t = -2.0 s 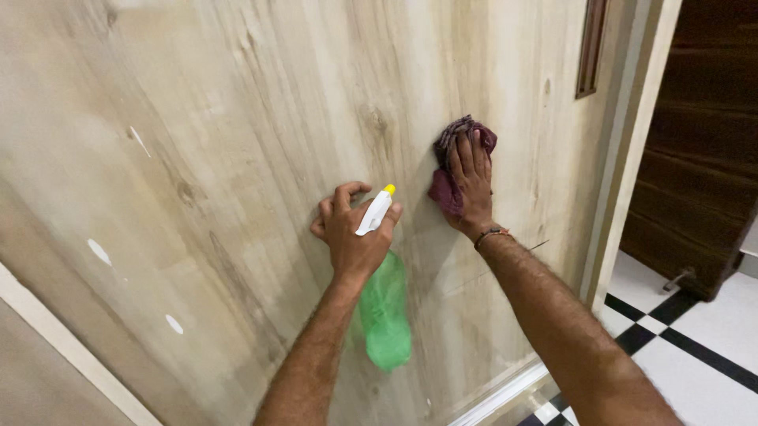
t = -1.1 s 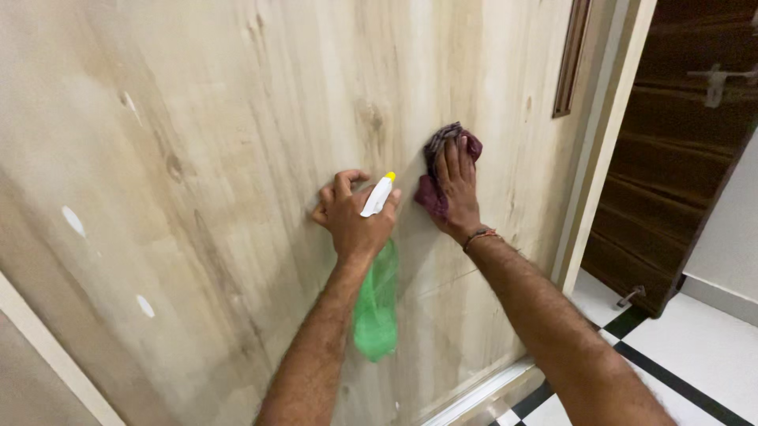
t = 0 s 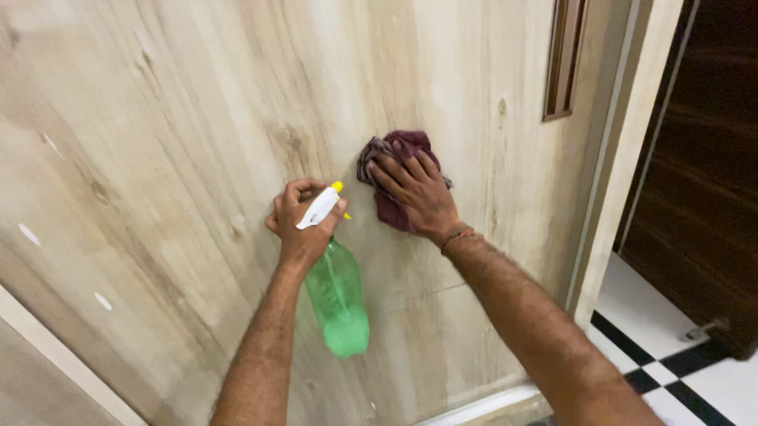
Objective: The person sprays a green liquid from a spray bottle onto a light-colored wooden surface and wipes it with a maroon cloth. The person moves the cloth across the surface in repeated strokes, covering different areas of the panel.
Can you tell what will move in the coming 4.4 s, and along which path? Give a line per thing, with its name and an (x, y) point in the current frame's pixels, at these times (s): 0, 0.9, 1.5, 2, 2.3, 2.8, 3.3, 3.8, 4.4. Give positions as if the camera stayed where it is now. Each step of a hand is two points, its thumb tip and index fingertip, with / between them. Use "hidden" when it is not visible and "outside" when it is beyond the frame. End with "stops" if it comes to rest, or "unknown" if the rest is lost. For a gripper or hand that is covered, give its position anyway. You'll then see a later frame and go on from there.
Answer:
green spray bottle: (333, 277) (328, 289) (355, 275) (348, 273) (354, 275) (359, 273) (364, 270) stops
maroon cloth: (400, 176) (423, 166) (435, 166) (461, 150) (464, 152) (479, 155) (496, 155) (509, 142) (527, 139)
left hand: (345, 206)/(324, 190) (338, 215)/(332, 213) (365, 201)/(359, 200) (363, 201)/(356, 197) (368, 202)/(363, 201) (374, 201)/(368, 194) (379, 201)/(373, 196) (384, 204)/(378, 199) (390, 207)/(384, 205)
right hand: (394, 194)/(371, 161) (411, 186)/(398, 148) (430, 182)/(406, 151) (431, 166)/(448, 122) (460, 170)/(438, 138) (457, 171)/(470, 131) (474, 168)/(486, 131) (483, 151)/(516, 112) (498, 152)/(532, 108)

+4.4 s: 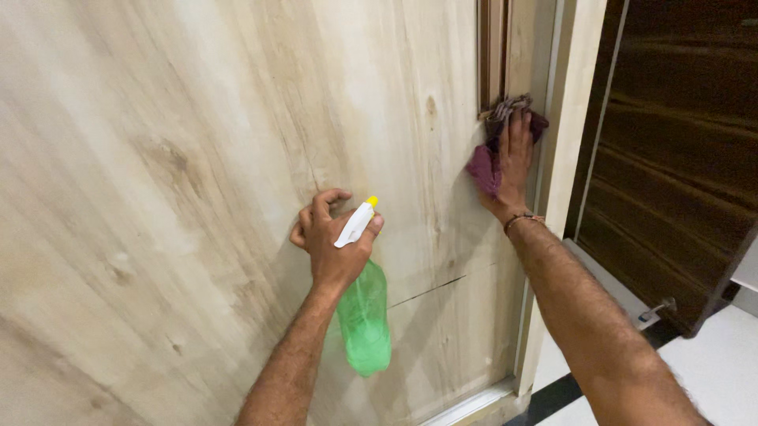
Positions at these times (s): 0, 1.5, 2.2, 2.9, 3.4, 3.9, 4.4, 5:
green spray bottle: (362, 296) (375, 299) (351, 308) (354, 312) (356, 313) (339, 317) (309, 326) (312, 323)
maroon cloth: (503, 142) (483, 179) (468, 162) (468, 177) (445, 172) (436, 199) (433, 186) (397, 196)
left hand: (380, 223)/(372, 220) (391, 233)/(387, 228) (372, 244)/(367, 240) (378, 247)/(373, 241) (379, 247)/(373, 243) (352, 251)/(348, 249) (331, 259)/(328, 252) (331, 255)/(329, 251)
right hand: (475, 155)/(508, 112) (457, 199)/(475, 158) (439, 183)/(467, 141) (441, 194)/(469, 155) (420, 183)/(440, 147) (416, 212)/(418, 178) (407, 192)/(434, 159) (374, 213)/(379, 176)

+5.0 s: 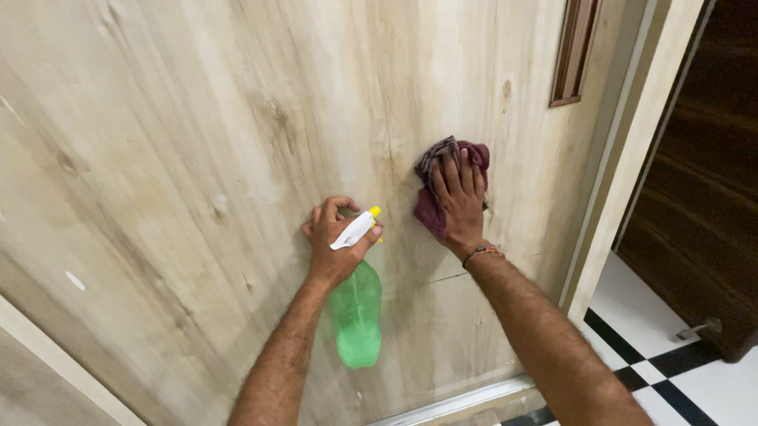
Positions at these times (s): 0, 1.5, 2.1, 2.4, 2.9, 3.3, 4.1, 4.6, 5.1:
green spray bottle: (354, 295) (335, 300) (333, 308) (341, 311) (339, 317) (329, 316) (321, 324) (322, 323) (311, 322)
maroon cloth: (451, 182) (420, 198) (416, 208) (414, 209) (408, 197) (417, 208) (412, 189) (404, 206) (411, 210)
left hand: (379, 233)/(377, 229) (358, 243)/(355, 239) (349, 244)/(345, 238) (345, 246)/(342, 242) (342, 247)/(336, 246) (341, 261)/(334, 257) (346, 263)/(342, 256) (344, 264)/(342, 257) (333, 265)/(332, 257)
right hand: (425, 197)/(435, 160) (392, 214)/(402, 174) (391, 225)/(400, 191) (387, 218)/(400, 184) (380, 207)/(392, 174) (397, 220)/(396, 187) (381, 199)/(400, 164) (387, 217)/(382, 186) (386, 218)/(405, 188)

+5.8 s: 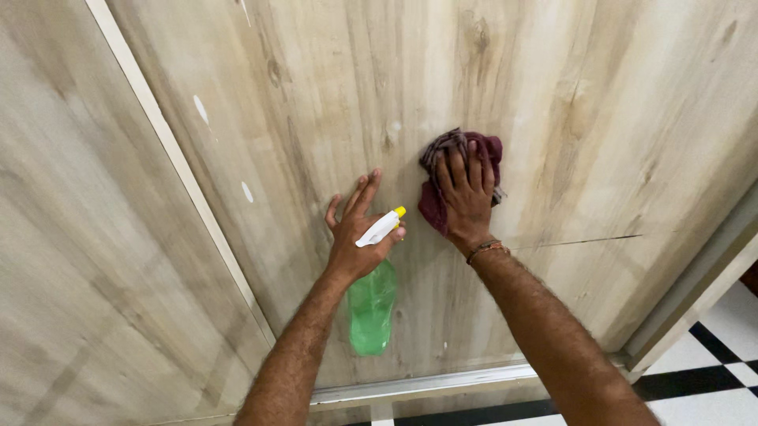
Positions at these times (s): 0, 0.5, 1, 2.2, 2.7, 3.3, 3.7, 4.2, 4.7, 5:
green spray bottle: (372, 288) (361, 290) (329, 295) (338, 300) (319, 299) (290, 305) (294, 310) (295, 306) (276, 319) (259, 323)
maroon cloth: (461, 176) (457, 179) (465, 180) (427, 176) (421, 198) (421, 191) (390, 181) (375, 199) (393, 205) (384, 194)
left hand: (402, 234)/(401, 223) (392, 237)/(391, 226) (362, 243)/(361, 233) (369, 244)/(368, 238) (351, 249)/(350, 240) (322, 256)/(324, 243) (323, 256)/(323, 244) (323, 255)/(321, 245) (295, 262)/(295, 248) (288, 265)/(289, 252)
right hand: (434, 185)/(441, 149) (435, 189)/(434, 155) (443, 190)/(449, 152) (399, 182)/(414, 148) (411, 209)/(394, 178) (391, 194)/(418, 162) (360, 187)/(377, 153) (364, 213)/(344, 182) (370, 214)/(376, 181) (355, 201)/(372, 168)

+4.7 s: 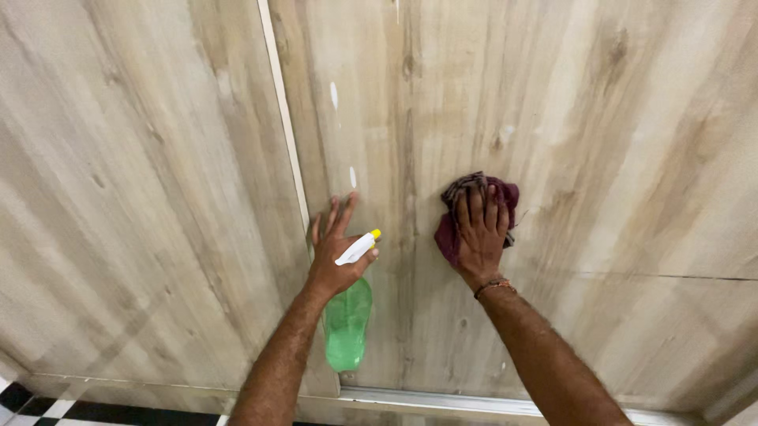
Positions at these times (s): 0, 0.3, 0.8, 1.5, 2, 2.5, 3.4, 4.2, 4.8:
green spray bottle: (348, 306) (332, 307) (340, 306) (328, 315) (325, 311) (319, 325) (310, 334) (318, 342) (316, 341)
maroon cloth: (477, 214) (472, 201) (437, 203) (435, 209) (399, 197) (409, 215) (378, 218) (361, 214) (364, 237)
left hand: (374, 255)/(375, 241) (366, 256)/(368, 244) (364, 252)/(365, 240) (352, 257)/(354, 246) (354, 260)/(354, 249) (340, 267)/(341, 253) (339, 282)/(338, 267) (343, 293)/(342, 278) (341, 292)/(341, 278)
right hand: (451, 219)/(464, 187) (440, 205)/(465, 174) (418, 214)/(410, 178) (413, 217)/(409, 185) (379, 209)/(371, 174) (396, 227)/(381, 195) (369, 231)/(346, 200) (343, 226)/(329, 195) (352, 252)/(327, 230)

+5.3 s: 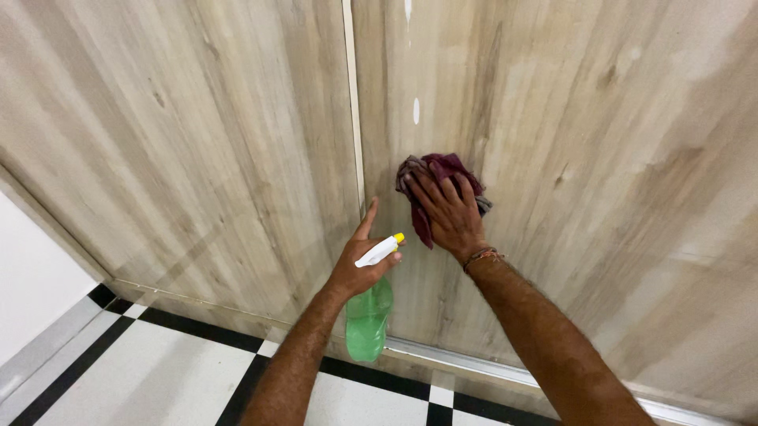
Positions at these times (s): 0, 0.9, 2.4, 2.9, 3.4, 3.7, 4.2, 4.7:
green spray bottle: (370, 302) (386, 300) (447, 294) (459, 294) (472, 293) (487, 300) (502, 300) (520, 298)
maroon cloth: (441, 195) (474, 212) (535, 227) (560, 228) (571, 232) (594, 223) (620, 237) (657, 230)
left hand: (399, 258)/(400, 245) (417, 258)/(419, 245) (483, 260)/(484, 250) (497, 260)/(497, 248) (515, 263)/(515, 252) (529, 267)/(527, 256) (548, 270)/(546, 260) (564, 266)/(560, 257)
right hand: (426, 205)/(410, 175) (455, 224)/(444, 194) (518, 240)/(501, 216) (539, 235)/(537, 206) (550, 244)/(538, 218) (572, 234)/(561, 206) (599, 243)/(605, 211) (631, 240)/(629, 209)

